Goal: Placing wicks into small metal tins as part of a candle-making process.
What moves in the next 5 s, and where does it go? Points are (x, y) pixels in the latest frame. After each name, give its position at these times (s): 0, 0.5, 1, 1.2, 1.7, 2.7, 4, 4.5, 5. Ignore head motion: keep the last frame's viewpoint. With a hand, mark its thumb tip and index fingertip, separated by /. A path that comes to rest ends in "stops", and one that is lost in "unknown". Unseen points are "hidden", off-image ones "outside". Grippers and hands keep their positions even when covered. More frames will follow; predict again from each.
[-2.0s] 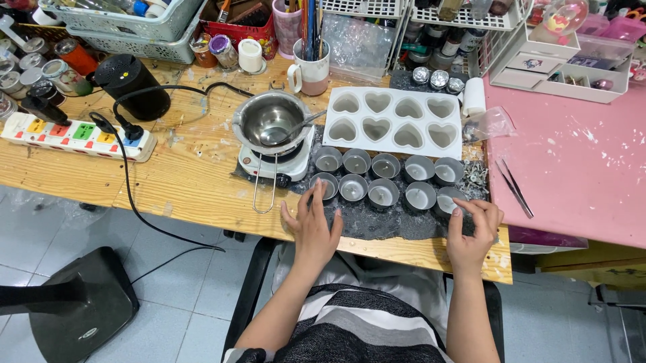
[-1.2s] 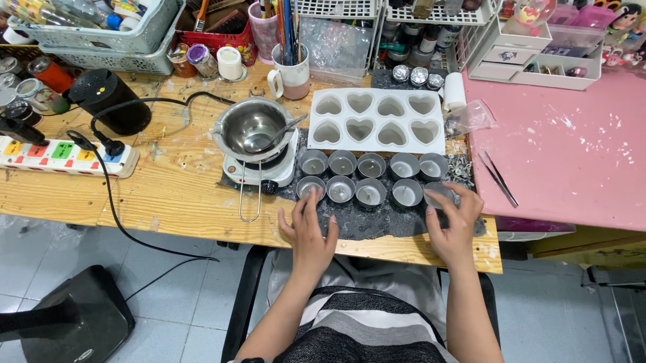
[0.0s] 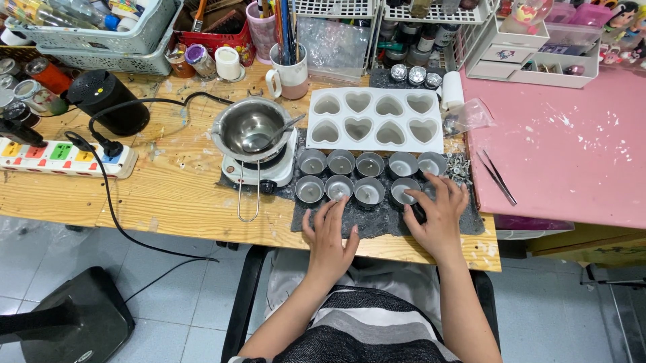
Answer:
left hand: (355, 229)/(343, 199) (398, 230)/(398, 209) (415, 224)/(410, 196) (413, 224)/(410, 194) (412, 220)/(400, 188) (364, 235)/(359, 211) (338, 206)/(325, 182) (334, 206)/(319, 182) (330, 207)/(313, 184)
right hand: (406, 208)/(407, 194) (452, 211)/(451, 197) (439, 212)/(437, 197) (438, 211)/(436, 196) (460, 201)/(452, 182) (386, 206)/(372, 198) (352, 176)/(345, 166) (339, 176)/(326, 168) (324, 176)/(314, 167)

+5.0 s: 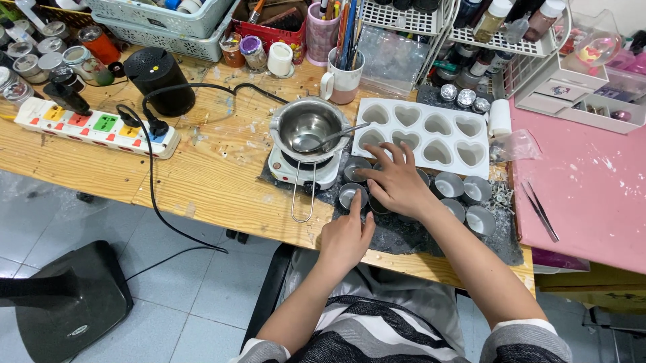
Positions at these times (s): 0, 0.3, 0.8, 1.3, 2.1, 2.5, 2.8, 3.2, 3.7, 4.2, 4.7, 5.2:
short candle wick with metal tab: hidden hidden hidden hidden hidden hidden hidden hidden hidden (503, 200) (477, 185) (471, 187)
left hand: (371, 217)/(355, 191) (369, 216)/(353, 191) (373, 217)/(357, 190) (428, 247)/(436, 226) (461, 255)/(459, 243) (491, 198)/(493, 192) (489, 188)/(485, 190) (488, 179)/(486, 185) (502, 174)/(501, 177) (503, 199)/(496, 197) (484, 184)/(486, 173) (469, 180)/(473, 171)
right hand: (370, 185)/(359, 174) (368, 181)/(360, 169) (395, 200)/(379, 183) (522, 224)/(523, 215) (492, 215)/(503, 203) (497, 215)/(502, 206) (499, 213)/(502, 208) (502, 212)/(503, 209) (502, 213)/(506, 209) (501, 209)/(505, 198) (475, 192)/(467, 187) (473, 200)/(459, 193)

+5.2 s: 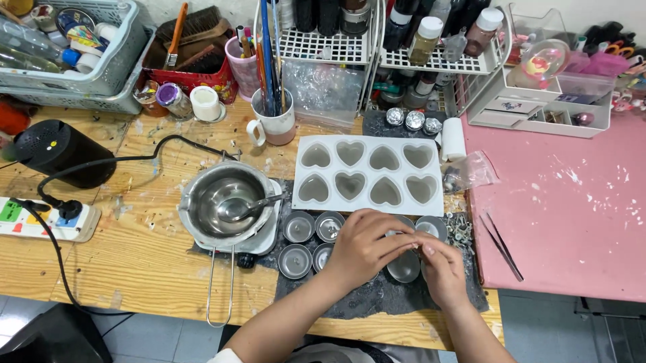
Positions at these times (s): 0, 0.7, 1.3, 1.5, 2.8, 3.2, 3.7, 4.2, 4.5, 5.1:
short candle wick with metal tab: (419, 243) (414, 240) (416, 239) (416, 235) (432, 183) (420, 188) stops
left hand: (409, 247)/(412, 238) (407, 249)/(412, 237) (408, 246)/(411, 237) (408, 244)/(411, 234) (394, 228)/(393, 212) (391, 229)/(386, 217) stops
right hand: (428, 248)/(413, 240) (413, 250)/(420, 242) (416, 247)/(423, 240) (417, 244)/(423, 237) (438, 191)/(442, 184) (424, 194)/(426, 188) stops

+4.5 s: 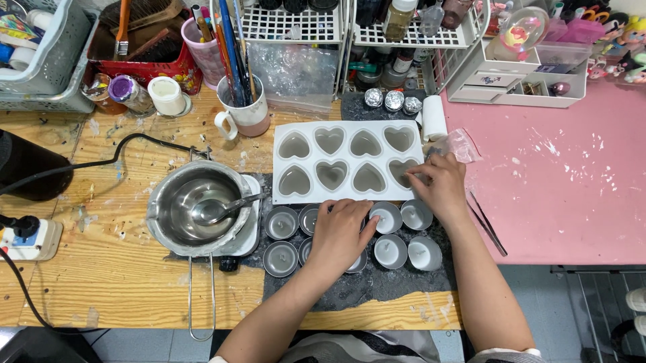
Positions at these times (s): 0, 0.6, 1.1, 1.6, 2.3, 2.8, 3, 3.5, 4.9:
left hand: (376, 219)/(370, 205) (377, 219)/(370, 205) (377, 219)/(369, 205) (376, 222)/(371, 207) (383, 230)/(380, 213) (385, 231)/(382, 214) (396, 229)/(394, 213) (429, 206)/(432, 203) (437, 211)/(434, 214)
right hand: (409, 179)/(410, 174) (408, 179)/(409, 174) (408, 180)/(408, 174) (484, 181)/(483, 178) (426, 207)/(432, 197) (425, 203)/(438, 197) (426, 202)/(437, 197) (438, 219)/(442, 211) (444, 236)/(446, 229)

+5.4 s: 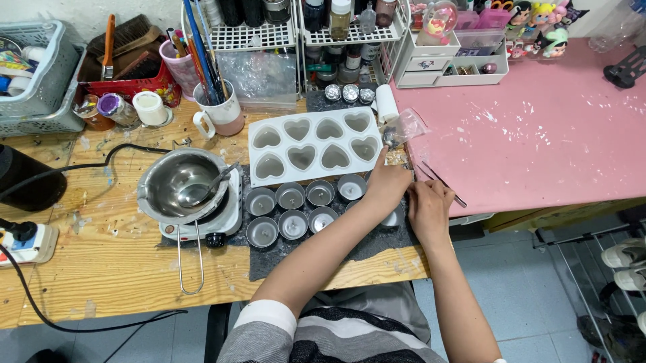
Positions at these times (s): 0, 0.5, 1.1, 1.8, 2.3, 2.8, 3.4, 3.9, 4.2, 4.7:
short candle wick with metal tab: hidden (413, 183) (370, 200) (342, 186) (364, 175) (340, 153) (328, 156) stops
left hand: (399, 179)/(396, 186) (409, 189)/(412, 178) (365, 211)/(370, 198) (337, 196)/(339, 181) (331, 189)/(329, 181) (324, 193)/(316, 180) stops
right hand: (411, 192)/(409, 190) (418, 189)/(420, 186) (379, 206)/(378, 197) (357, 190)/(354, 182) (376, 184)/(376, 171) (349, 158)/(348, 150) (335, 160)/(334, 155) stops

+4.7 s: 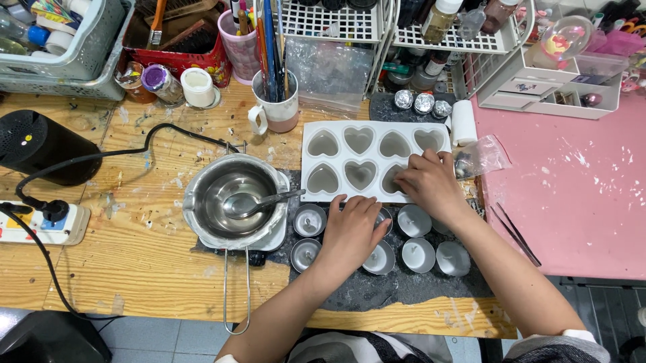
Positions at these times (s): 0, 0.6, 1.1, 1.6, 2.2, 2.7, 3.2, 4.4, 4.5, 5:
short candle wick with metal tab: hidden hidden hidden hidden hidden hidden (497, 224) (465, 274) (462, 273) (445, 255)
left hand: (387, 223)/(378, 205) (387, 223)/(377, 205) (390, 224)/(384, 203) (403, 231)/(400, 204) (466, 262)/(466, 237) (468, 232)/(475, 222) (477, 224)/(484, 221) (458, 287)/(455, 270) (454, 282)/(450, 269) (432, 264)/(435, 238)
right hand: (399, 187)/(400, 181) (400, 187)/(399, 180) (498, 203)/(498, 194) (489, 255)/(494, 242) (490, 242)/(495, 238) (491, 231)/(494, 226) (502, 232)/(506, 228) (469, 276)/(474, 272) (465, 277)/(472, 271) (457, 261)/(461, 254)

